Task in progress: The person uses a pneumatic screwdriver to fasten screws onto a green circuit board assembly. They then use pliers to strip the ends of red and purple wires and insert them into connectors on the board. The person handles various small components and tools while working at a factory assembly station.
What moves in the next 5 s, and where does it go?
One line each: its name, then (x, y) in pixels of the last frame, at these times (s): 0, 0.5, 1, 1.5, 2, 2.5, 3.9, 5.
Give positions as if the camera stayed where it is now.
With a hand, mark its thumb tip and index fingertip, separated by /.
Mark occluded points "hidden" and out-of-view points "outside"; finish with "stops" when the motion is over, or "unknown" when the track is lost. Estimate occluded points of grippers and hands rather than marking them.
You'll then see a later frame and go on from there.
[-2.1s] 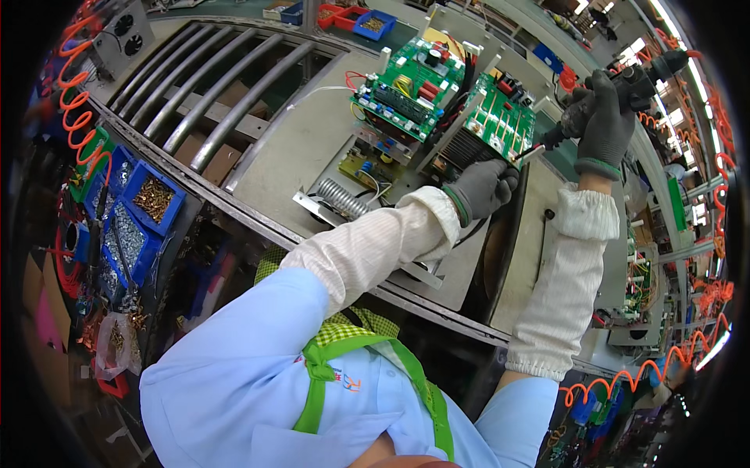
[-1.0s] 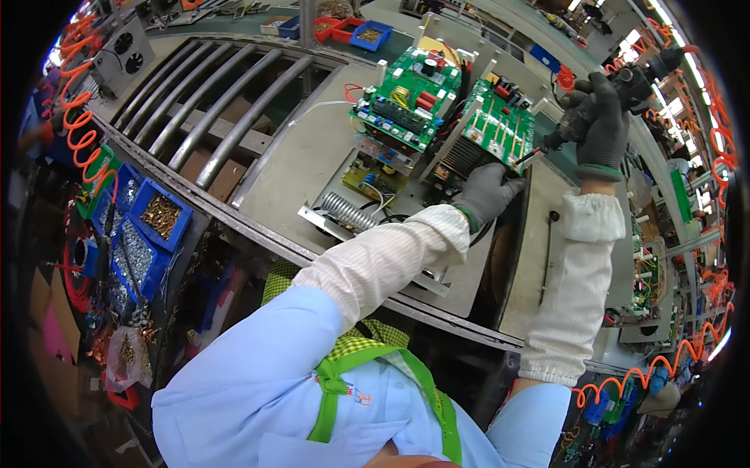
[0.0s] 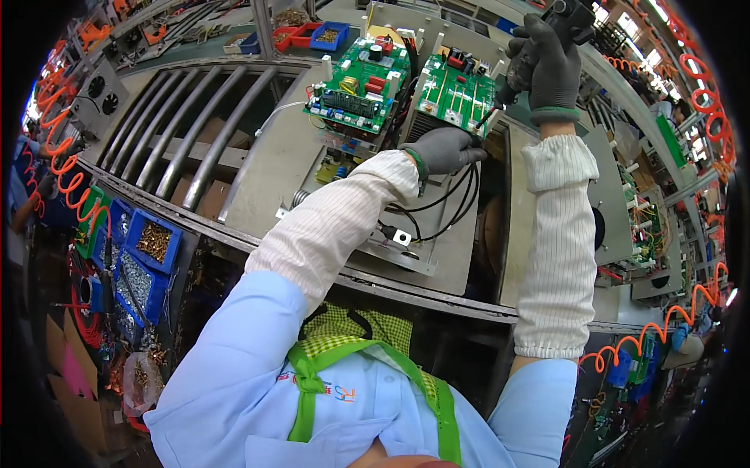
black pneumatic screwdriver: (541, 49) (543, 39) (563, 46) (559, 51) (558, 53) (550, 52) (560, 61) (552, 59)
left hand: (486, 158)/(477, 153) (489, 150)/(476, 136) (493, 139)/(479, 133) (477, 117)/(481, 150) (474, 112)/(484, 143) (477, 117)/(484, 145) (484, 141)/(476, 155) (493, 146)/(486, 155)
right hand: (535, 23)/(527, 26) (531, 17)/(524, 20) (609, 34)/(571, 10) (607, 24)/(574, 11) (545, 30)/(536, 33) (538, 25)/(529, 34) (612, 31)/(567, 19) (545, 31)/(538, 33)

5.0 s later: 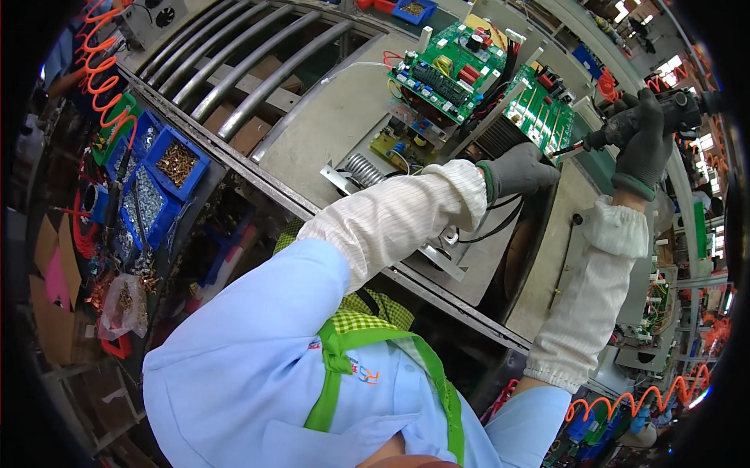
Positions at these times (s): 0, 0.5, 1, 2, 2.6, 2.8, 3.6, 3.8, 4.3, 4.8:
black pneumatic screwdriver: (642, 122) (644, 107) (641, 113) (555, 169) (566, 195) (567, 197) (603, 200) (686, 185) (652, 102) (641, 93)
left hand: (558, 177)/(548, 182) (557, 181)/(548, 185) (515, 183)/(512, 172) (526, 157)/(541, 146) (519, 173)/(524, 168) (524, 181)/(530, 179) (502, 168)/(509, 169) (503, 143)/(510, 153) (505, 129)/(512, 133) (507, 125)/(514, 128)
right hand: (646, 95)/(637, 92) (639, 81)/(628, 81) (637, 91)/(627, 90) (519, 183)/(551, 155) (534, 193)/(542, 181) (533, 195)/(545, 176) (574, 191)/(599, 173) (675, 154)/(689, 137) (648, 71)/(648, 70) (635, 60)/(637, 60)

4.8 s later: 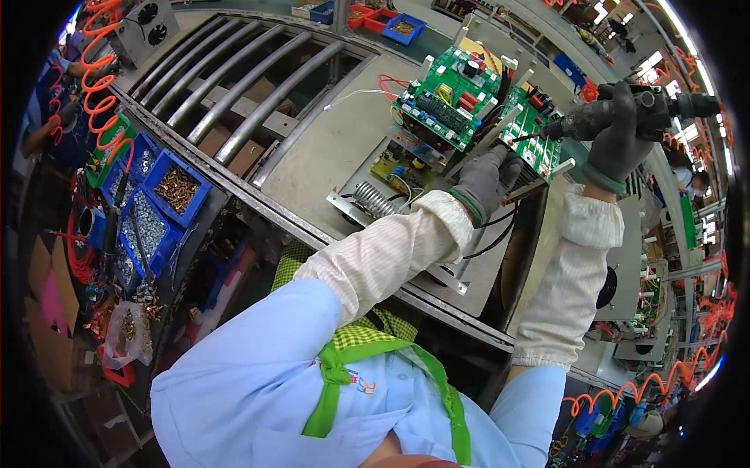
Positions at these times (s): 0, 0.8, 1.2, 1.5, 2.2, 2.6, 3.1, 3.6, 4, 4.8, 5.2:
black pneumatic screwdriver: (627, 115) (619, 118) (604, 95) (597, 81) (597, 84) (601, 84) (606, 91) (615, 95) (619, 95) (601, 79) (599, 80)
left hand: (500, 146)/(507, 148) (499, 146)/(508, 146) (493, 129)/(507, 137) (498, 130)/(507, 137) (500, 131)/(508, 137) (499, 132)/(509, 137) (503, 144)/(511, 148) (497, 145)/(508, 145) stops
right hand: (623, 86)/(623, 84) (613, 97)/(612, 76) (605, 65)/(599, 56) (594, 49)/(593, 52) (599, 52)/(591, 57) (599, 54)/(593, 57) (652, 79)/(618, 49) (675, 119)/(629, 60) (652, 92)/(621, 52) (591, 60)/(586, 63) (609, 51)/(598, 53)

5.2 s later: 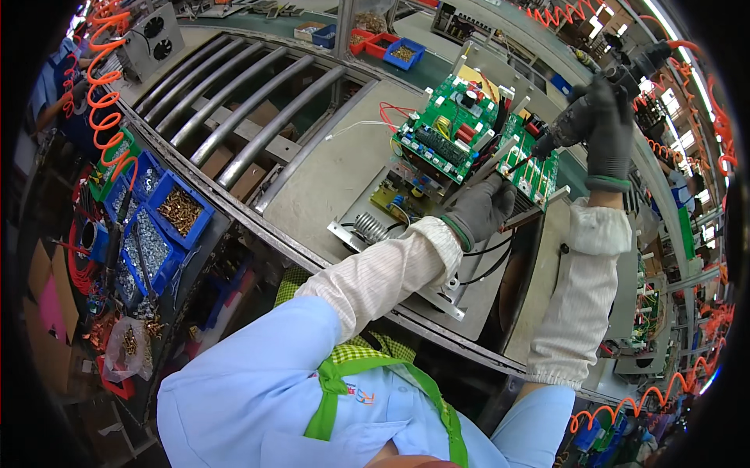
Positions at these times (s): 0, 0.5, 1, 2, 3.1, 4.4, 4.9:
black pneumatic screwdriver: (594, 108) (604, 110) (599, 110) (596, 111) (603, 306) (474, 382) hidden
left hand: (494, 174)/(502, 175) (493, 174)/(503, 175) (497, 173)/(506, 175) (492, 157)/(509, 165) (331, 197)/(332, 183) (359, 227)/(356, 218) (345, 245)/(341, 218)
right hand: (604, 79)/(594, 80) (661, 103)/(607, 71) (588, 88)/(579, 88) (589, 88)/(580, 85) (584, 303)/(599, 275) (431, 364)/(431, 359) (325, 330)/(324, 318)

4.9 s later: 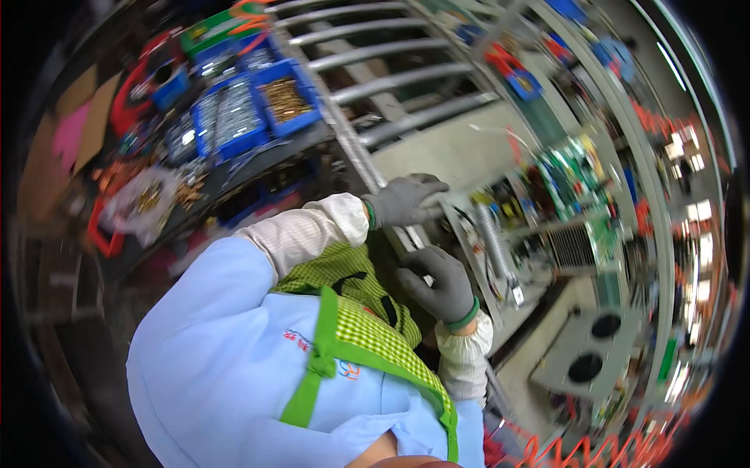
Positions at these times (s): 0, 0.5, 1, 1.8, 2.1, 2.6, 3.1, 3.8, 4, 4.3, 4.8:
small silver washer: hidden hidden hidden hidden (173, 129) (202, 157) hidden hidden hidden hidden hidden
left hand: (440, 212)/(444, 188) (185, 126)/(185, 115) (193, 137)/(201, 128) (186, 132)/(187, 123) (167, 128)/(169, 123) (197, 145)/(209, 136) (153, 196)/(147, 199) (156, 188)/(158, 190) (143, 180)/(151, 177) (142, 200)/(142, 195) (257, 202)/(256, 200)
right hand: (404, 276)/(407, 265) (392, 261)/(391, 255) (367, 239)/(366, 237) (247, 122)/(236, 110) (244, 119)/(241, 114) (205, 159)/(198, 144) (250, 192)/(244, 179) (277, 215)/(272, 204) (283, 221)/(277, 210) (283, 230)/(279, 218) (282, 238)/(273, 230)

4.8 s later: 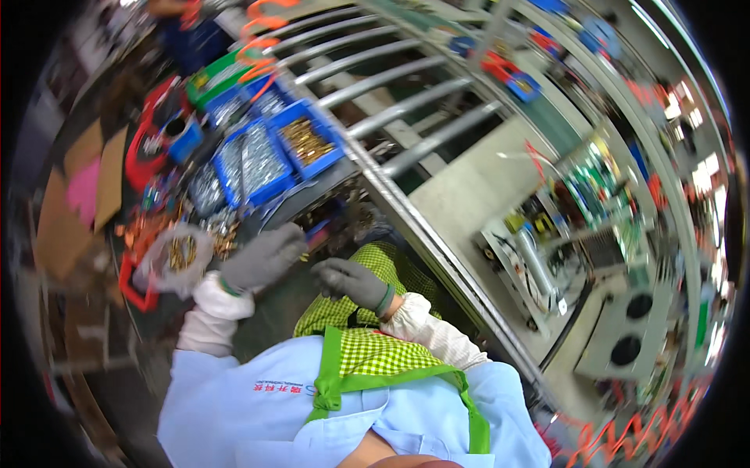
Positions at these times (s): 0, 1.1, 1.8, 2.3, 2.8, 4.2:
metal chassis with green circuit boards: (562, 234) (562, 234) (557, 220) (542, 216) (534, 209) (548, 195)
left hand: (301, 248)/(298, 245) (484, 284)/(490, 277) (479, 272)/(474, 260) (473, 267)/(460, 255) (477, 253)/(473, 244) (547, 212)/(540, 228)
right hand: (328, 278)/(317, 271) (515, 300)/(531, 292) outside outside outside (530, 305)/(533, 290)

